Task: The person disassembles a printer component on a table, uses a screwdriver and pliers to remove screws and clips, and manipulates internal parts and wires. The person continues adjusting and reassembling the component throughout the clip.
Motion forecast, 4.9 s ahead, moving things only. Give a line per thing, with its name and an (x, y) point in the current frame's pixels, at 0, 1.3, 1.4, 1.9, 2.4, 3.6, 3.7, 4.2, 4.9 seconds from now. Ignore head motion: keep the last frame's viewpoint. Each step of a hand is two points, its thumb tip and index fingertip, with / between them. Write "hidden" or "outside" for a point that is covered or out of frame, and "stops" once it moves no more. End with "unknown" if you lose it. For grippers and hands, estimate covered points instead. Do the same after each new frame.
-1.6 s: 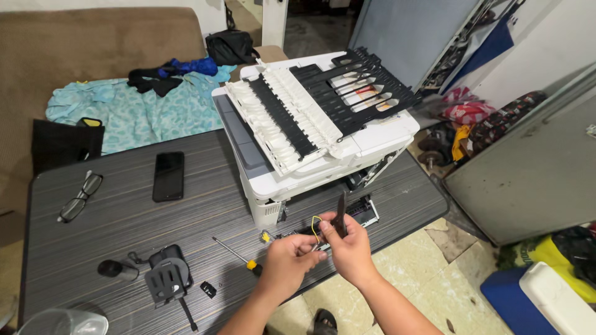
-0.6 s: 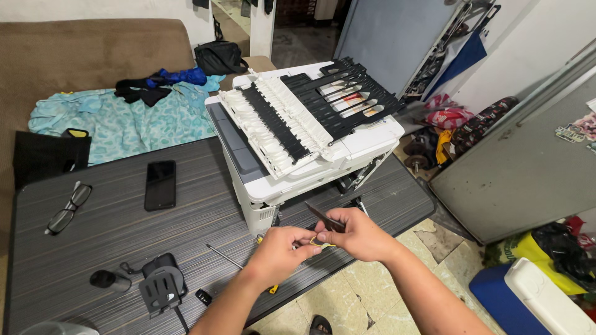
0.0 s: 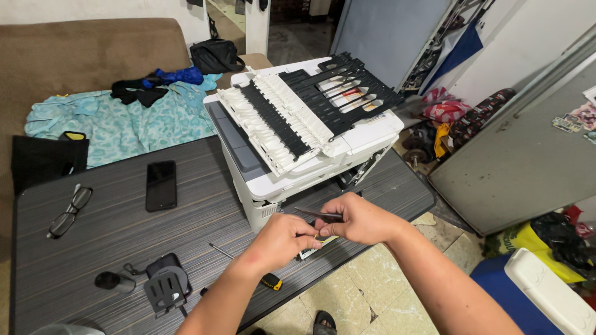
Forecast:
black pliers: (321, 215) (319, 220) (315, 220) (335, 215) (331, 229) (324, 242) (324, 240) (327, 222) (324, 223)
short yellow wire: (318, 234) (324, 227) (321, 229) (308, 206) (315, 207) (310, 228) (309, 228) (313, 235) (307, 236)
left hand: (318, 246)/(316, 237) (306, 239)/(308, 242) (303, 239)/(309, 241) (305, 218)/(309, 221) (309, 219)/(313, 218) (302, 236)/(309, 243) (301, 235)/(307, 240) (310, 245)/(314, 254) (296, 240)/(300, 244)
right hand: (323, 234)/(321, 228) (313, 237)/(318, 237) (312, 236)/(317, 236) (338, 236)/(325, 222) (340, 245)/(325, 215) (340, 256)/(315, 242) (342, 254)/(318, 237) (315, 235)/(313, 241) (310, 236)/(308, 234)

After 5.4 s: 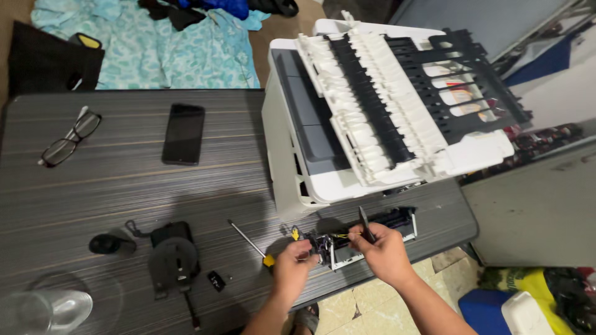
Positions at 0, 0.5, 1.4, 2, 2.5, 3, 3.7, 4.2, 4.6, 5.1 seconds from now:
black pliers: (366, 226) (359, 226) (339, 231) (345, 229) (338, 231) (360, 238) (348, 235) (344, 237) stops
short yellow wire: (341, 236) (336, 238) (324, 239) (326, 238) hidden hidden hidden hidden (331, 231) (330, 237)
left hand: (317, 259)/(307, 244) (328, 258)/(306, 241) (323, 255)/(312, 242) (323, 260)/(305, 239) (335, 243)/(330, 238) (331, 226)/(326, 224) (333, 224)/(330, 221) (335, 244)/(325, 220) (330, 247)/(323, 231) (330, 248)/(324, 233)
right hand: (352, 236)/(351, 235) (345, 237)/(344, 237) (331, 240)/(332, 238) (335, 237)/(336, 238) (335, 237)/(335, 237) (380, 257)/(362, 239) (369, 253)/(357, 239) (359, 249)/(351, 240) (361, 251)/(354, 244) (362, 253)/(354, 246)

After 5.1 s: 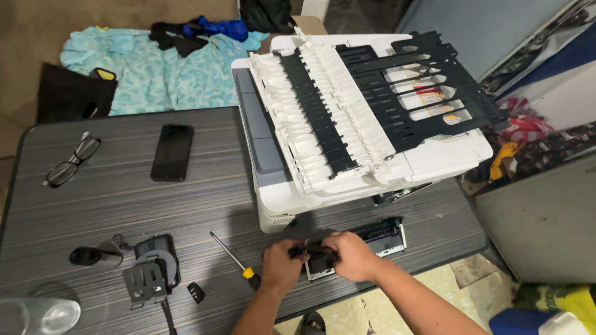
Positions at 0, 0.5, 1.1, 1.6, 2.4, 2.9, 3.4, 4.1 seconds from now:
black pliers: (321, 248) (332, 240) (312, 234) (306, 238) (312, 237) (225, 251) (207, 235) (228, 250)
short yellow wire: (306, 245) (310, 242) (307, 241) (295, 244) (278, 247) (207, 260) hidden hidden
left hand: (306, 257)/(302, 241) (308, 254)/(303, 239) (296, 256)/(295, 238) (292, 252)/(288, 245) (267, 255)/(267, 249) (199, 274)/(199, 270) (208, 262)/(200, 253) (227, 272)/(221, 257)
right hand: (339, 261)/(331, 254) (361, 253)/(350, 242) (319, 241)/(317, 233) (309, 243)/(305, 239) (306, 243)/(306, 232) (210, 267)/(214, 268) (191, 244)/(200, 244) (223, 262)/(222, 253)

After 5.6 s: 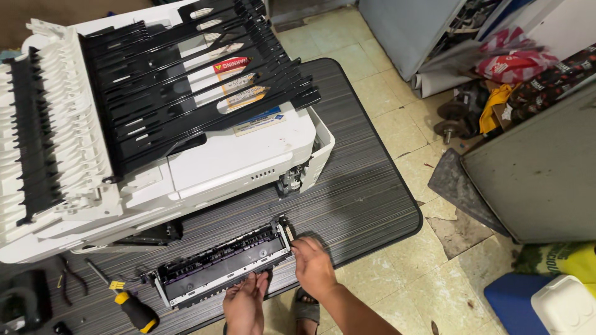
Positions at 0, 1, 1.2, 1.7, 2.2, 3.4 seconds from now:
left hand: (251, 275)/(253, 279) (253, 280)/(247, 286) (254, 279)/(249, 283) (270, 276)/(257, 271) (272, 273)/(264, 269) (197, 294)/(180, 291)
right hand: (297, 250)/(294, 244) (301, 258)/(298, 253) (301, 257)/(299, 252) (302, 260)/(300, 252) (303, 261)/(301, 253) (308, 250)/(304, 242)

